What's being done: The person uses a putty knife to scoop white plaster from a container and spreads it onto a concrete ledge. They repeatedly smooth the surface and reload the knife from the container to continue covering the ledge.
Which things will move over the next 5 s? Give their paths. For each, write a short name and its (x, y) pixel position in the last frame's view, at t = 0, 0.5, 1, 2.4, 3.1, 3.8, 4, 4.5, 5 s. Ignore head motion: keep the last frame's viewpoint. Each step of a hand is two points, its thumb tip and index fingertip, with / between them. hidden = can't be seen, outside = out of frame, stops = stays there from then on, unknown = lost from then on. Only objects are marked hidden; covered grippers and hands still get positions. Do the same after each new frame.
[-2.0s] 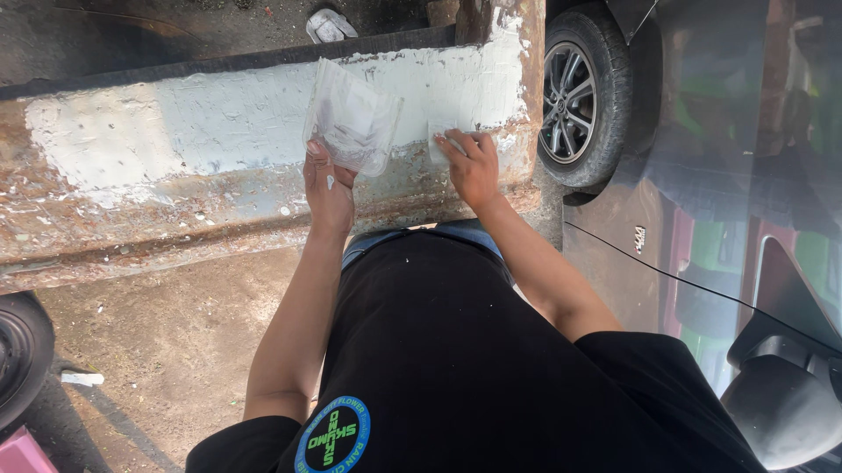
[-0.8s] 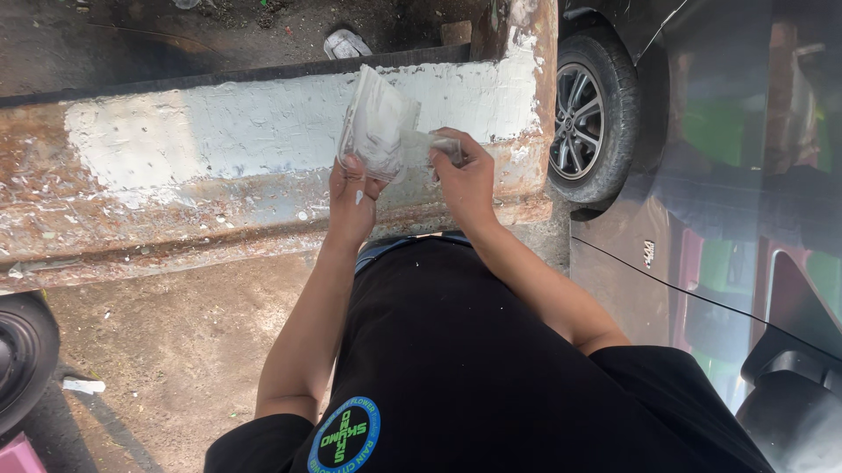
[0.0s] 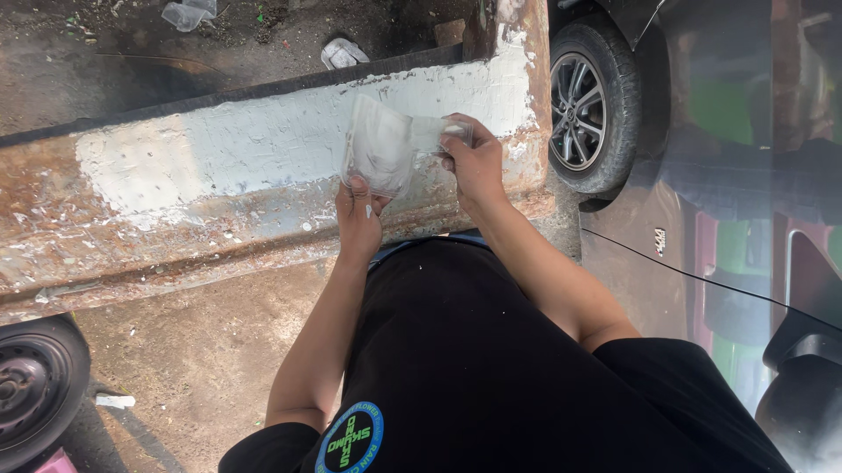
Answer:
clear plastic putty palette: (378, 147) (393, 157) (385, 172) (401, 174) (400, 174) (401, 176) (402, 178) (387, 171) (409, 178)
small flat putty scraper: (441, 135) (424, 142) (443, 137) (443, 148) (455, 143) (442, 159) (446, 158) (470, 144) (442, 152)
left hand: (354, 177)/(368, 159) (392, 178)/(378, 142) (346, 173)/(349, 143) (373, 174)/(370, 142) (359, 169)/(359, 139) (366, 167)/(370, 139) (371, 168)/(376, 139) (351, 171)/(354, 140) (402, 194)/(399, 160)
right hand: (442, 138)/(444, 118) (424, 146)/(426, 127) (452, 139)/(446, 125) (454, 151)/(448, 135) (465, 152)/(462, 137) (452, 165)/(441, 148) (461, 164)/(440, 151) (482, 147)/(474, 140) (453, 157)/(450, 140)

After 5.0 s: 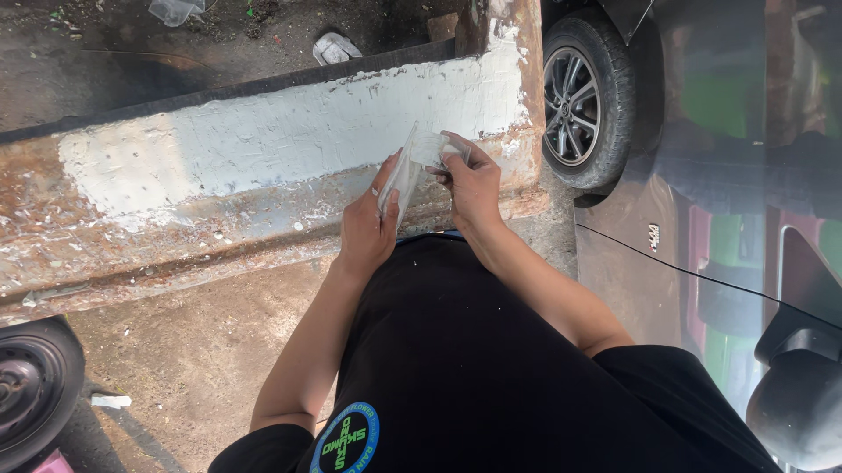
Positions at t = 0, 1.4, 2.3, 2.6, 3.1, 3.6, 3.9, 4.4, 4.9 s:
clear plastic putty palette: (401, 176) (363, 168) (366, 165) (375, 153) (389, 145) (414, 174) (389, 201) (232, 273) (203, 249)
small flat putty scraper: (435, 148) (448, 122) (459, 161) (446, 171) (437, 152) (504, 152) (479, 161) (381, 191) (362, 205)
left hand: (395, 192)/(392, 157) (343, 176)/(333, 146) (343, 169)/(336, 140) (349, 159)/(343, 129) (361, 147)/(355, 117) (380, 184)/(388, 167) (354, 215)/(354, 196) (207, 311)/(208, 302) (165, 276)/(178, 252)
right hand: (446, 154)/(443, 137) (456, 136)/(433, 125) (465, 182)/(449, 163) (451, 190)/(432, 173) (440, 169)/(419, 156) (506, 151)/(507, 138) (482, 158)/(480, 148) (381, 186)/(378, 177) (363, 200)/(363, 191)

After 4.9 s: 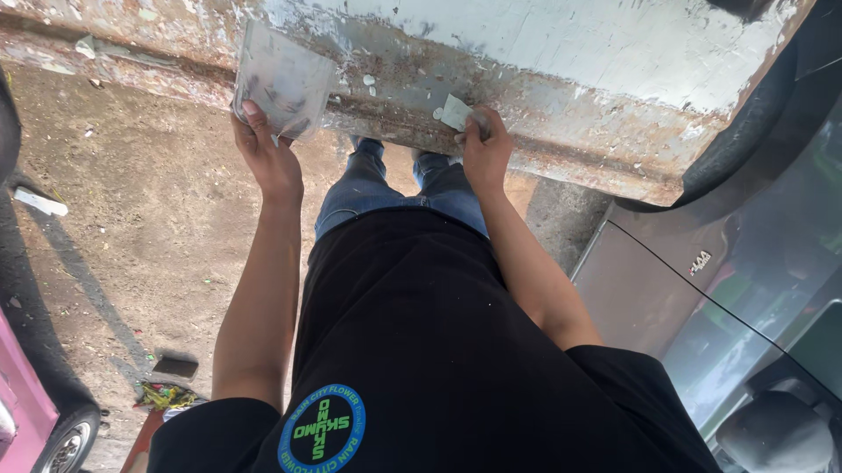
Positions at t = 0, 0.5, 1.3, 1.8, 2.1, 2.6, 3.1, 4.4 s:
clear plastic putty palette: (284, 81) (320, 81) (310, 72) (274, 70) (302, 65) (315, 58) (309, 59) (304, 69)
small flat putty scraper: (460, 114) (428, 105) (385, 77) (387, 69) (424, 66) (442, 31) (423, 41) (428, 61)
left hand: (238, 95)/(246, 70) (287, 84)/(294, 65) (284, 75)/(294, 66) (240, 76)/(252, 54) (273, 61)/(291, 60) (287, 52)/(301, 52) (280, 54)/(298, 56) (273, 77)/(289, 73)
right hand: (466, 110)/(469, 99) (433, 100)/(436, 89) (389, 73)/(399, 75) (388, 64)/(399, 63) (429, 63)/(437, 59) (448, 23)/(454, 30) (425, 53)/(406, 26) (443, 69)/(419, 46)

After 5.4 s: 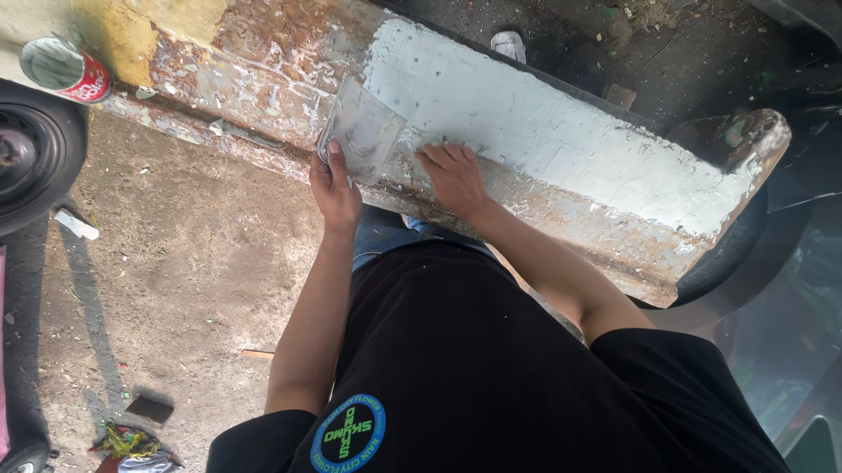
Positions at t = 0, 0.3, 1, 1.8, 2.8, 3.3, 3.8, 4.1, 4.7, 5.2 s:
clear plastic putty palette: (363, 129) (347, 120) (345, 103) (347, 98) (339, 100) (340, 104) (331, 108) (330, 102) (319, 100) (341, 107)
small flat putty scraper: (425, 158) (445, 112) (436, 166) (461, 81) (458, 98) (439, 69) (446, 46) (405, 160) (394, 160) (429, 168)
left hand: (331, 140)/(341, 124) (315, 130)/(327, 118) (311, 113)/(328, 104) (311, 109)/(329, 103) (304, 109)/(320, 100) (302, 115)/(321, 107) (293, 117)/(311, 109) (293, 109)/(311, 97) (283, 100)/(301, 90) (304, 102)/(325, 99)
right hand: (430, 164)/(413, 147) (445, 127)/(432, 107) (443, 171)/(425, 156) (456, 94)/(442, 76) (456, 108)/(439, 95) (435, 65)/(416, 57) (438, 50)/(420, 39) (410, 156)/(390, 145) (402, 159)/(386, 146) (437, 162)/(420, 151)

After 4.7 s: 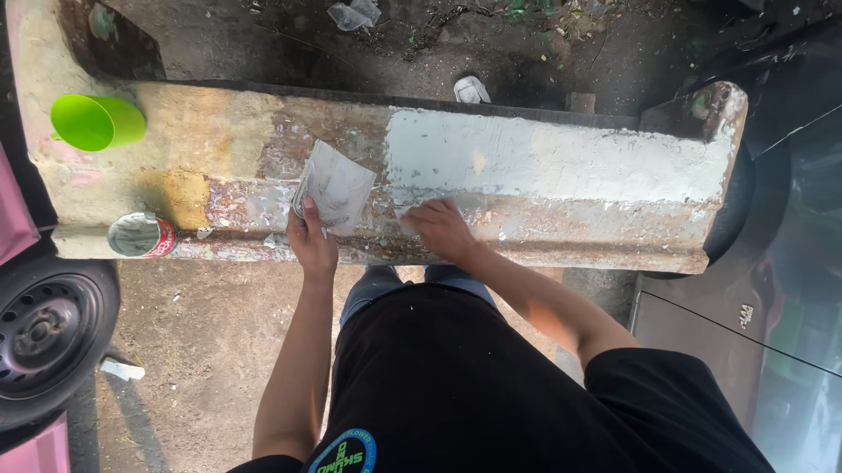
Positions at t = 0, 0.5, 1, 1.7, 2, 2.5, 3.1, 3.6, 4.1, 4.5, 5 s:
clear plastic putty palette: (334, 189) (354, 189) (366, 192) (369, 188) (368, 184) (358, 170) (367, 170) (360, 176) (365, 173) (374, 171) (383, 170)
small flat putty scraper: (409, 218) (442, 216) (453, 181) (449, 205) (449, 147) (467, 129) (473, 125) (452, 152) (464, 174) (457, 209) (449, 158)
left hand: (305, 199)/(316, 186) (323, 195)/(337, 186) (336, 197)/(349, 192) (341, 200)/(351, 189) (339, 197)/(348, 186) (325, 189)/(337, 180) (335, 187)/(347, 177) (329, 190)/(340, 180) (335, 186)/(346, 177) (343, 181)/(355, 176) (353, 183)/(360, 169)
right hand: (415, 215)/(398, 208) (447, 208)/(430, 203) (464, 185)/(440, 178) (454, 205)/(437, 202) (454, 151)/(438, 145) (470, 142)/(457, 132) (473, 145)/(459, 132) (453, 161)/(440, 150) (468, 183)/(453, 173) (455, 218)/(444, 214) (454, 159)/(433, 155)

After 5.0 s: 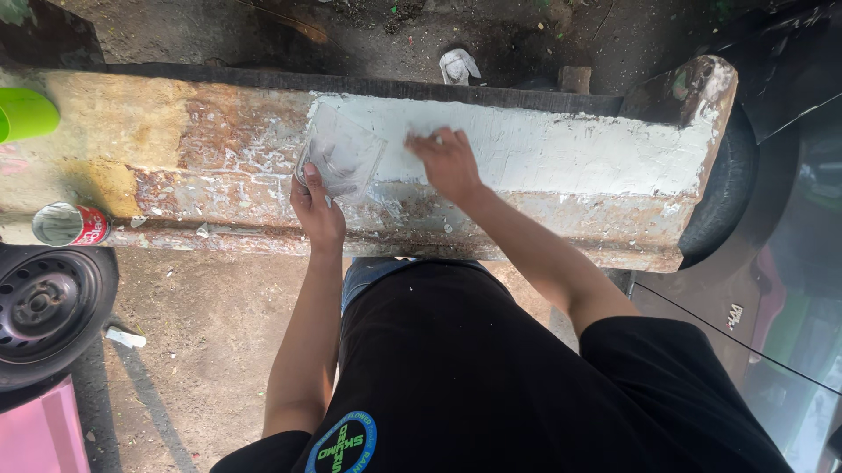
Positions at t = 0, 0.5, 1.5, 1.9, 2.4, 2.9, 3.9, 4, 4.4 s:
clear plastic putty palette: (341, 154) (351, 166) (356, 143) (432, 180) (426, 193) (407, 173) (378, 184) stops
small flat putty scraper: (417, 141) (446, 129) (470, 196) (493, 164) (474, 187) (469, 167) (452, 157) (444, 190) (459, 131)
left hand: (306, 168)/(319, 153) (320, 178)/(331, 163) (319, 150)/(331, 136) (393, 160)/(408, 152) (387, 173)/(400, 165) (389, 174)/(390, 161) (371, 195)/(365, 171) stops
right hand: (422, 142)/(401, 137) (449, 142)/(430, 131) (466, 202)/(466, 187) (498, 174)/(493, 160) (496, 201)/(471, 191) (482, 169)/(477, 152) (454, 171)/(440, 153) (446, 202)/(437, 187) (461, 143)/(445, 128)

